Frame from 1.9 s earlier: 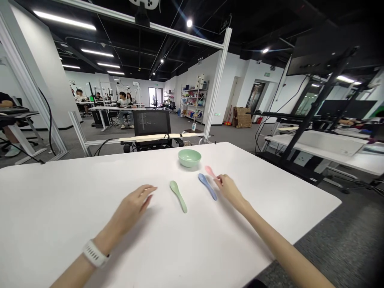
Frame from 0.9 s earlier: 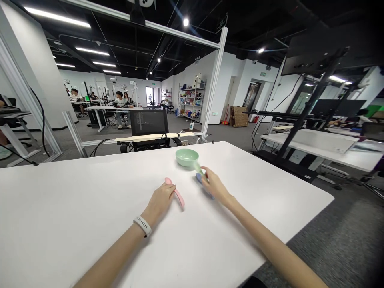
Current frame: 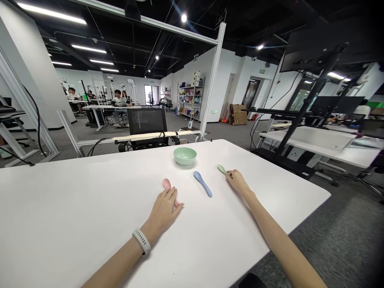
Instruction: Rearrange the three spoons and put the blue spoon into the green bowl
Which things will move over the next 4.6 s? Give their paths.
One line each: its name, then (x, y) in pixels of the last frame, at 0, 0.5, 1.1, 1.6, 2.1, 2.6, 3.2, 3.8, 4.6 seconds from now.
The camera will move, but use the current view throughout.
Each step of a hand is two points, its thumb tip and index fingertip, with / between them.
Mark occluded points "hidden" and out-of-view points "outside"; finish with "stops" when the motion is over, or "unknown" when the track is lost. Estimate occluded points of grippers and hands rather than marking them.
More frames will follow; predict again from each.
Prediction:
left hand: (182, 204)/(179, 191) (182, 204)/(181, 189) (182, 204)/(180, 189) (183, 204)/(181, 189) (183, 204)/(180, 189) (184, 203)/(179, 183) (77, 211)/(74, 200) (75, 217)/(75, 206) (75, 216)/(74, 206)
right hand: (227, 174)/(225, 174) (229, 174)/(226, 173) (229, 174)/(225, 174) (228, 174)/(225, 174) (229, 174)/(226, 172) (228, 173)/(226, 170) (206, 173)/(202, 169) stops

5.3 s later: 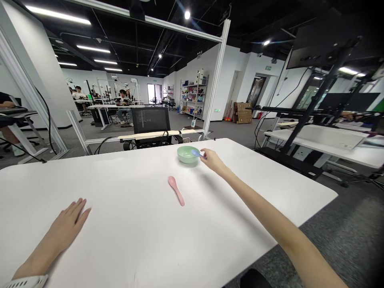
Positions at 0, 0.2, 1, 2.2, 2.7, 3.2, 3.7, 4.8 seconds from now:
green spoon: (230, 172) (230, 172) (230, 172) hidden (230, 173) (207, 178) (206, 178) (208, 182)
blue spoon: (200, 155) (192, 151) (192, 157) (190, 146) (230, 165) (208, 173) (206, 174) (221, 170)
right hand: (202, 157)/(200, 152) (195, 152)/(194, 148) (210, 172)/(207, 168) (194, 149)/(194, 150) (229, 172)/(232, 172) (211, 181)/(213, 183) (208, 183)/(210, 184) (223, 171)/(226, 173)

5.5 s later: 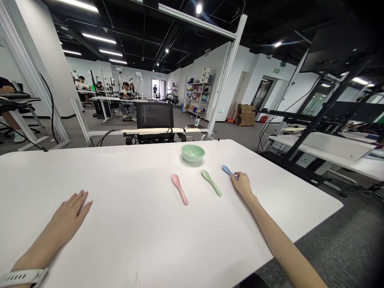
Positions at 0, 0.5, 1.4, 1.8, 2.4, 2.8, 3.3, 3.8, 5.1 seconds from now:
blue spoon: (230, 174) (233, 175) (233, 175) (233, 175) (233, 175) (233, 175) (233, 175) (233, 175) (209, 151)
right hand: (229, 171)/(233, 175) (230, 172)/(233, 176) (231, 172)/(233, 176) (233, 173)/(235, 173) (212, 180)/(212, 176) (212, 180)/(211, 176) (217, 175)/(213, 172) (214, 177)/(210, 174) (211, 153)/(211, 155)

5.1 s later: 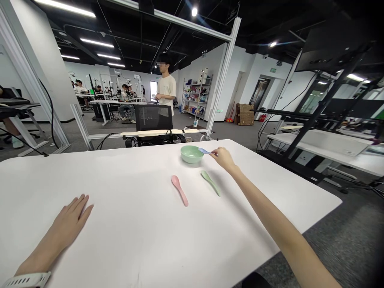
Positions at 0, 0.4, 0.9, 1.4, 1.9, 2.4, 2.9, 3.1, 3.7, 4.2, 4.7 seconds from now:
pink spoon: (179, 190) (179, 190) (179, 190) (179, 190) (179, 190) (179, 190) (179, 190) (179, 190) (179, 190) (174, 183) (184, 181)
green spoon: (211, 182) (211, 182) (211, 182) (211, 182) (211, 182) (211, 182) (211, 182) (211, 182) (207, 179) (163, 190) (178, 192)
blue spoon: (208, 152) (195, 156) (197, 157) (197, 157) (197, 156) (223, 152) (232, 174) stops
left hand: (90, 207)/(86, 197) (89, 208)/(88, 198) (90, 207)/(86, 198) (89, 207)/(86, 198) (90, 207)/(88, 197) (90, 207)/(87, 198) (90, 207)/(87, 198) (90, 207)/(87, 198) (113, 199)/(119, 189) (163, 197)/(171, 193) (173, 190)/(178, 192)
right hand: (210, 153)/(211, 156) (197, 154)/(198, 157) (212, 160)/(209, 159) (215, 175)/(210, 174) (198, 155)/(200, 158) (229, 152)/(229, 155) (240, 179)/(240, 182) (240, 179)/(240, 182) (206, 181)/(205, 173) (170, 196)/(168, 182) (187, 187)/(182, 177)

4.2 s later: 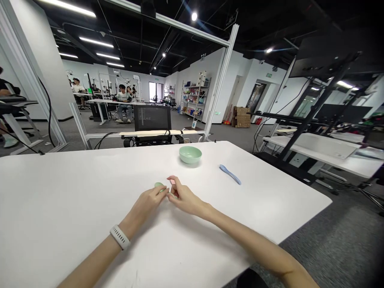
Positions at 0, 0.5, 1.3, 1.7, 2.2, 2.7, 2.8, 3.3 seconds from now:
pink spoon: (173, 182) (182, 180) (204, 180) stops
green spoon: (162, 189) (177, 191) (184, 190) stops
left hand: (162, 195)/(170, 192) (172, 189)/(176, 191) (193, 195)/(188, 185) (192, 200)/(188, 186) stops
right hand: (169, 194)/(167, 181) (185, 186)/(181, 176) (205, 184)/(203, 175) (205, 180)/(205, 186) (206, 182)/(208, 186) (207, 183)/(209, 187) (207, 183)/(209, 187) (206, 182)/(205, 183)

